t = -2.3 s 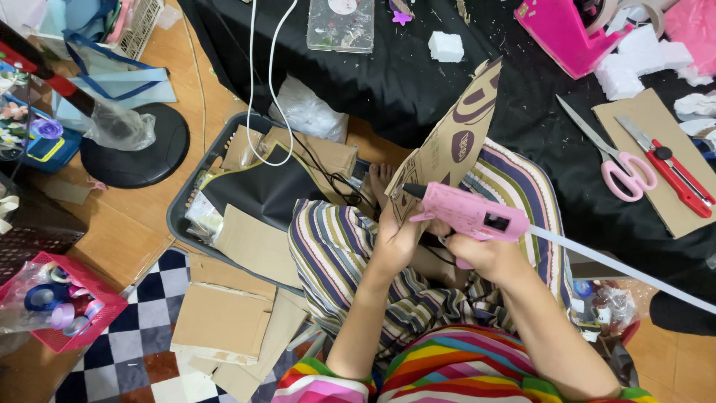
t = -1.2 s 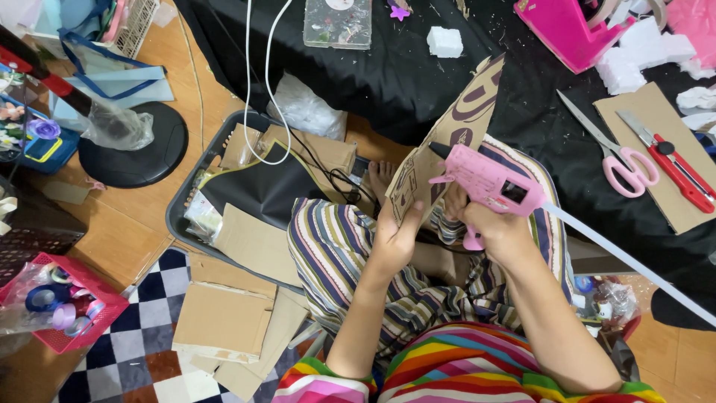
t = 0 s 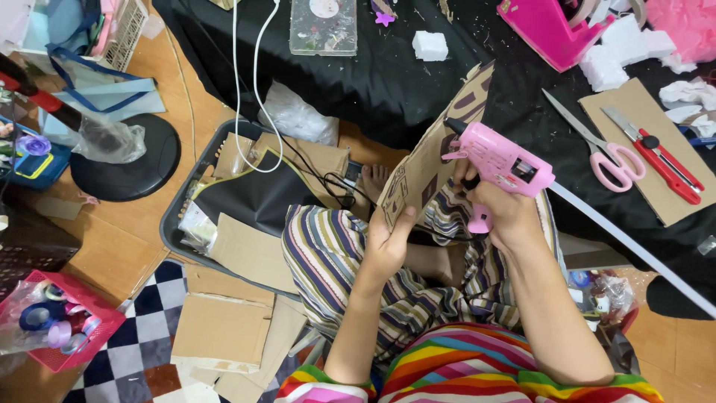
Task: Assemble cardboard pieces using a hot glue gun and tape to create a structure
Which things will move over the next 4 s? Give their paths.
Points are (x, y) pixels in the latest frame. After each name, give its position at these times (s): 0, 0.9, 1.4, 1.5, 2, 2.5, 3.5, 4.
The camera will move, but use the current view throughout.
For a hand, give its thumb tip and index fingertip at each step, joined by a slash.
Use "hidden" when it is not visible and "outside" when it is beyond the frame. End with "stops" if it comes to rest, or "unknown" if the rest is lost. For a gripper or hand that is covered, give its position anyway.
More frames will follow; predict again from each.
pink hot glue gun: (499, 162) (528, 145) (547, 135) (544, 135) (553, 131) (510, 105) (368, 37) (368, 44)
printed brown cardboard piece: (432, 154) (437, 159) (439, 159) (439, 160) (443, 159) (401, 152) (240, 157) (295, 154)
left hand: (412, 205)/(411, 172) (415, 206)/(416, 174) (413, 207)/(418, 175) (412, 207)/(417, 174) (415, 206)/(419, 174) (378, 191)/(376, 158) (237, 203)/(208, 199) (282, 203)/(265, 184)
right hand: (463, 192)/(469, 175) (481, 179)/(487, 167) (495, 168)/(500, 165) (485, 162)/(494, 150) (505, 159)/(511, 156) (473, 142)/(475, 128) (369, 74)/(368, 52) (426, 42)/(433, 18)

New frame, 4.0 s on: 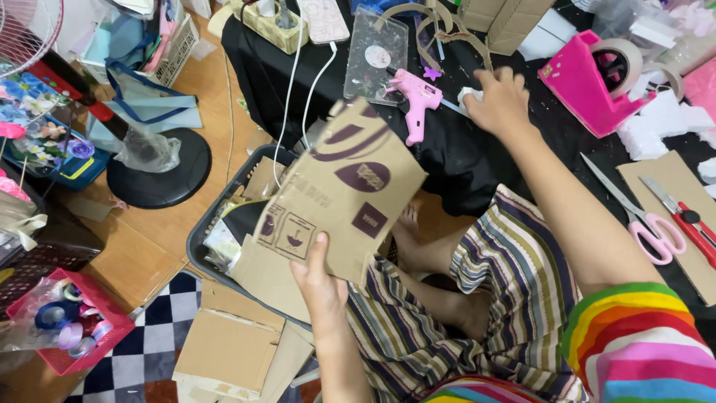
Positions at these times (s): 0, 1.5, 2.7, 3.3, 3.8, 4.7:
printed brown cardboard piece: (339, 190) (435, 226) (470, 232) (470, 236) (471, 239) (477, 242)
white foam block: (469, 101) (576, 226) (581, 246) (581, 241) (579, 246) (571, 237)
left hand: (323, 236)/(307, 215) (382, 244)/(374, 225) (405, 254)/(410, 232) (411, 258)/(419, 237) (409, 261)/(419, 242) (421, 267)/(432, 246)
right hand: (469, 95)/(475, 73) (571, 262)/(585, 222) (580, 282)/(589, 219) (578, 275)/(588, 215) (574, 279)/(594, 222) (554, 264)/(595, 219)

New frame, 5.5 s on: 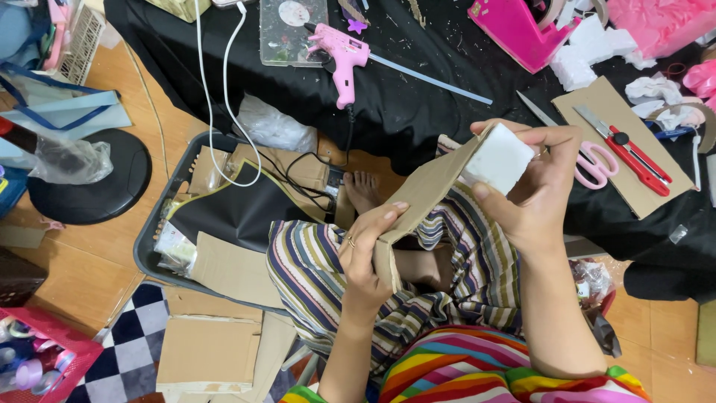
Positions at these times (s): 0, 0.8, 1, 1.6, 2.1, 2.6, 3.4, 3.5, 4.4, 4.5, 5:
printed brown cardboard piece: (427, 193) (367, 210) (367, 204) (378, 189) (404, 184) (423, 202) (410, 196) (408, 197) (400, 206) (401, 206) (411, 211)
white foam block: (499, 159) (387, 182) (392, 170) (435, 162) (453, 148) (478, 144) (439, 154) (436, 159) (394, 165) (392, 166) (399, 160)
left hand: (392, 244)/(395, 214) (330, 205)/(313, 185) (331, 203)/(312, 185) (343, 206)/(332, 185) (386, 220)/(393, 194) (438, 291)/(431, 207) (395, 223)/(391, 183) (395, 221)/(391, 181) (403, 218)/(384, 184) (405, 218)/(384, 184) (394, 234)/(373, 183)
right hand: (474, 183)/(523, 143) (448, 180)/(458, 124) (439, 188)/(450, 142) (445, 180)/(470, 146) (458, 166)/(494, 138) (486, 160)/(507, 145) (447, 176)/(479, 148) (434, 181)/(476, 156) (413, 197)/(418, 177) (411, 198)/(419, 177) (419, 189)/(431, 160)

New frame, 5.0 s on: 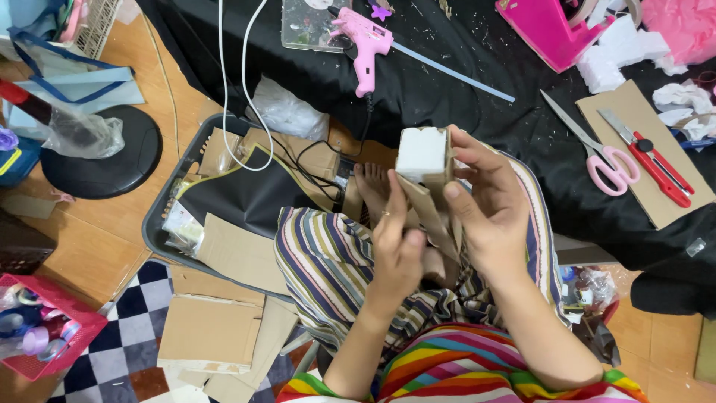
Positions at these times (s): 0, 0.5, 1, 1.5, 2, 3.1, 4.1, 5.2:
pink hot glue gun: (365, 36) (365, 36) (365, 36) (365, 36) (365, 36) (365, 36) (369, 42) outside
printed brown cardboard piece: (430, 207) (428, 220) (428, 229) (445, 194) (498, 169) (447, 175) (103, 21) (473, 146)
white foam block: (422, 153) (409, 182) (389, 237) (372, 228) hidden hidden hidden hidden
left hand: (410, 229)/(392, 176) (400, 220)/(386, 208) (422, 264)/(404, 184) (400, 239)/(390, 203) (444, 232)/(435, 205) (398, 230)/(402, 202) (163, 137)/(91, 116) (428, 213)/(420, 189)
right hand: (441, 185)/(456, 155) (440, 208)/(443, 185) (432, 251)/(416, 233) (527, 202)/(509, 177) (598, 158)/(590, 149) (499, 169)/(501, 158) (366, 72)/(378, 71) (633, 151)/(643, 139)

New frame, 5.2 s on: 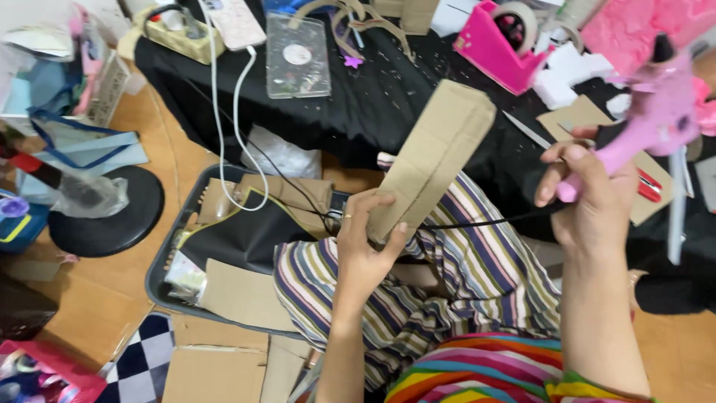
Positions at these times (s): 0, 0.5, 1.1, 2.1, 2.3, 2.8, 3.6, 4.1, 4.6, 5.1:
pink hot glue gun: (660, 106) (595, 148) (570, 138) (570, 148) (572, 149) (541, 215) (488, 219) (469, 238) (484, 223) (507, 207)
printed brown cardboard piece: (433, 159) (454, 176) (453, 174) (461, 173) (460, 174) (435, 169) (439, 177) (445, 184) (449, 188) (455, 192)
white foam block: hidden hidden hidden hidden hidden (413, 233) (408, 243) (411, 247) (414, 251) (417, 254)
left hand: (402, 223)/(392, 201) (418, 226)/(418, 202) (422, 218)/(427, 193) (439, 223)/(429, 188) (425, 219)/(426, 188) (407, 216)/(401, 181) (404, 223)/(398, 190) (406, 227)/(403, 194) (411, 229)/(408, 194) (416, 233)/(414, 198)
right hand: (568, 148)/(577, 138) (520, 178)/(530, 152) (508, 168)/(516, 160) (510, 172)/(520, 159) (509, 173)/(519, 160) (511, 251)/(499, 219) (476, 242)/(461, 219) (477, 251)/(472, 243) (488, 235)/(483, 226) (503, 230)/(500, 220)

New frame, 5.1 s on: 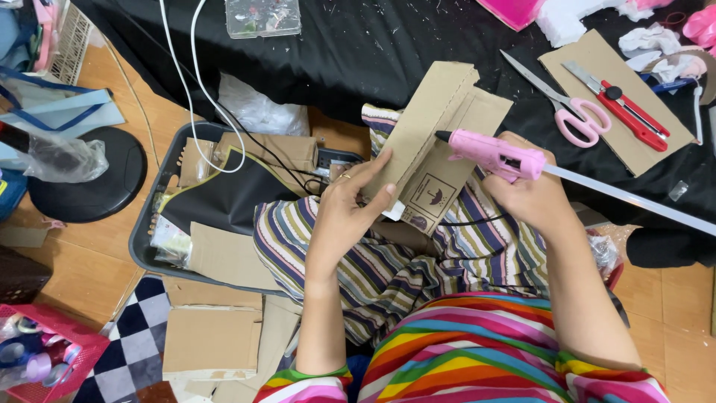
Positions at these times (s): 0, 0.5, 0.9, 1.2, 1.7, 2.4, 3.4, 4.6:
pink hot glue gun: (496, 156) (516, 146) (519, 146) (530, 136) (548, 126) (377, 13) hidden outside
printed brown cardboard piece: (439, 140) (438, 147) (436, 147) (436, 149) (438, 153) (178, 123) (290, 72) (315, 70)
white foam block: (395, 210) (392, 213) (391, 214) (391, 215) (390, 218) (200, 226) (307, 183) hidden
left hand: (394, 187)/(392, 148) (395, 191)/(394, 153) (393, 192)/(392, 156) (395, 196)/(393, 158) (393, 195)/(391, 160) (151, 231)/(138, 197) (252, 182)/(249, 142) (345, 191)/(290, 134)
right hand: (493, 183)/(490, 171) (504, 169)/(502, 154) (506, 172)/(505, 160) (512, 165)/(514, 166) (529, 160)/(535, 159) (381, 50)/(367, 37) (360, 134)/(340, 113) (357, 152)/(355, 86)

